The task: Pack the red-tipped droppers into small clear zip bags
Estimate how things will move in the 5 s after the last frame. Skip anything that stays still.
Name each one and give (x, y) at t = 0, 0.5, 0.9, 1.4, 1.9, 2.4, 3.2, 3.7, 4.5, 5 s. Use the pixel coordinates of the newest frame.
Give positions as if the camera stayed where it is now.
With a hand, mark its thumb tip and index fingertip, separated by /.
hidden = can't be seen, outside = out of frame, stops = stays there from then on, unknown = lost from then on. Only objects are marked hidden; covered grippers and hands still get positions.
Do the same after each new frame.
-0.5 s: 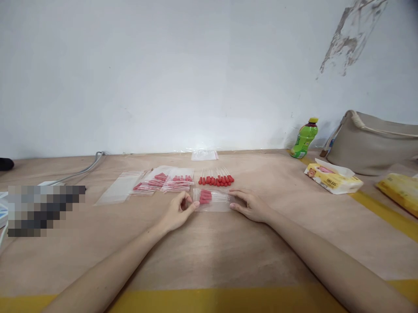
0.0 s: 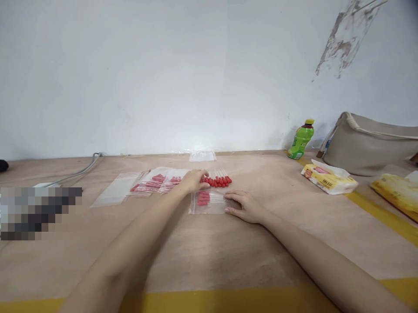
small clear zip bag: (209, 203) (209, 203) (209, 203) (209, 203) (209, 202) (209, 203) (208, 205) (217, 211) (213, 218) (167, 174)
red-tipped dropper: (199, 177) (191, 175) (163, 208) (189, 210) (201, 208) (207, 209) (210, 209) hidden hidden hidden
left hand: (209, 184)/(208, 180) (185, 179)/(185, 176) (153, 213)/(154, 208) (179, 215)/(182, 209) (194, 205)/(196, 207) (198, 206)/(192, 208) (192, 204)/(189, 197) (201, 225)/(210, 210) (214, 221)/(208, 217) (169, 178)/(165, 177)

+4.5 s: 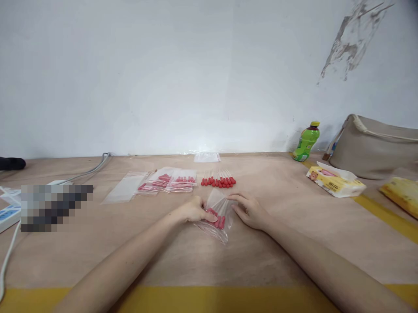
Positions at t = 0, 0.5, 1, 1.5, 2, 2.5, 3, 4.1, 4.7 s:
small clear zip bag: (217, 217) (173, 174) (167, 176) stops
small clear zip bag: hidden hidden (125, 184) (162, 195) (213, 211) (215, 210) (215, 210) (215, 210) hidden
red-tipped dropper: hidden hidden hidden hidden hidden (231, 178) (239, 174) (249, 194) (248, 194)
left hand: (219, 220)/(212, 216) (175, 177)/(171, 177) (143, 178)/(137, 178) unknown
right hand: (236, 206)/(227, 200) (236, 205)/(228, 199) (236, 206)/(229, 200) (236, 207)/(229, 201) (240, 196)/(238, 193) (236, 186)/(226, 180) (246, 171)/(245, 170) (259, 184)/(260, 189) (259, 185)/(260, 189)

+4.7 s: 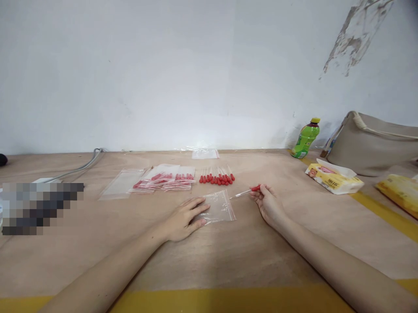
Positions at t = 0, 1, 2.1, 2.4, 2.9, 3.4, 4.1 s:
red-tipped dropper: (248, 191) (248, 193) (240, 195) (230, 202) (228, 205) (224, 216) (225, 213)
right hand: (259, 182)/(260, 187) (260, 183)/(260, 188) (250, 187)/(251, 190) (241, 199)/(239, 197) (236, 203)/(234, 204) (236, 203)/(235, 209) (236, 180)/(239, 181)

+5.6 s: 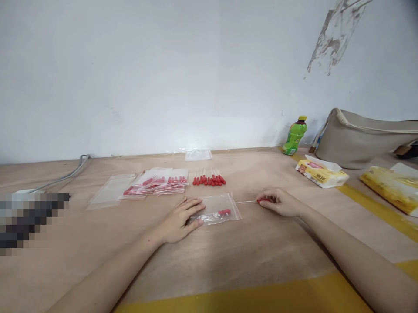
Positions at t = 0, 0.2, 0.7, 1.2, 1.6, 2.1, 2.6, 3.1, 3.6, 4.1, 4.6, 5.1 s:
red-tipped dropper: (254, 201) (251, 203) (224, 206) (220, 210) (220, 212) (220, 212) (220, 212) (220, 212) (220, 212) hidden hidden hidden
red-tipped dropper: hidden hidden hidden hidden (221, 176) (229, 164) (257, 190) (248, 196) (232, 208) (228, 206) (223, 205) (220, 208)
right hand: (260, 203)/(257, 204) (257, 205)/(253, 205) (233, 205)/(233, 201) (233, 205)/(234, 202) (222, 181)/(222, 178) (236, 171)/(233, 169) (267, 182)/(266, 180) (256, 188)/(256, 187) (243, 207)/(241, 205) (239, 204)/(234, 204) (230, 205)/(232, 201) (231, 207)/(227, 206)

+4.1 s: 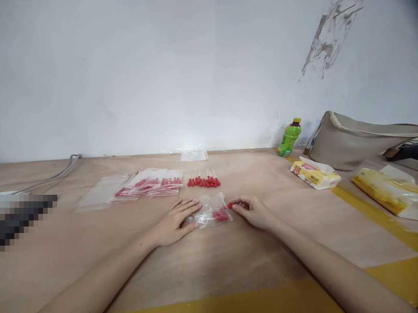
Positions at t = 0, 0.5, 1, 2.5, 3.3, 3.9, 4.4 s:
red-tipped dropper: (223, 208) (218, 207) (215, 210) hidden hidden hidden hidden
red-tipped dropper: hidden hidden hidden (217, 176) (246, 190) (226, 201) (214, 204)
right hand: (234, 206)/(229, 206) (225, 207)/(227, 203) (226, 209)/(222, 208) (221, 183)/(218, 179) (257, 181)/(257, 183) (236, 195)/(238, 196) (223, 200)/(226, 200)

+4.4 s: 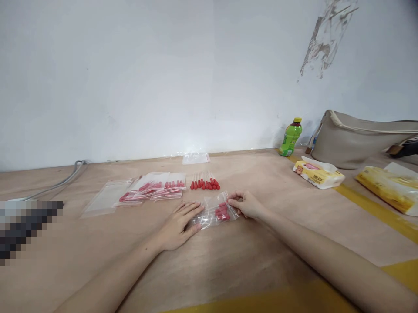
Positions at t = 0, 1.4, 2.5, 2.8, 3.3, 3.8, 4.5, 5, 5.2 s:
small clear zip bag: (216, 210) (211, 211) (214, 207) (214, 208) (216, 209) (218, 210) (218, 209) (222, 211) (234, 206)
red-tipped dropper: hidden hidden (215, 180) (218, 171) (249, 185) (231, 201) (220, 206) hidden hidden
left hand: (200, 225)/(206, 207) (200, 226)/(206, 207) (200, 226)/(205, 211) (199, 226)/(203, 213) (199, 226)/(208, 212) (199, 226)/(211, 212) (201, 226)/(212, 211) (201, 228)/(213, 212) (200, 227)/(209, 206)
right hand: (226, 202)/(229, 202) (221, 205)/(221, 206) (215, 183)/(215, 186) (225, 174)/(224, 174) (259, 176)/(263, 178) (239, 197)/(242, 195) (230, 202)/(230, 201) (229, 204)/(230, 204) (242, 198)/(238, 198)

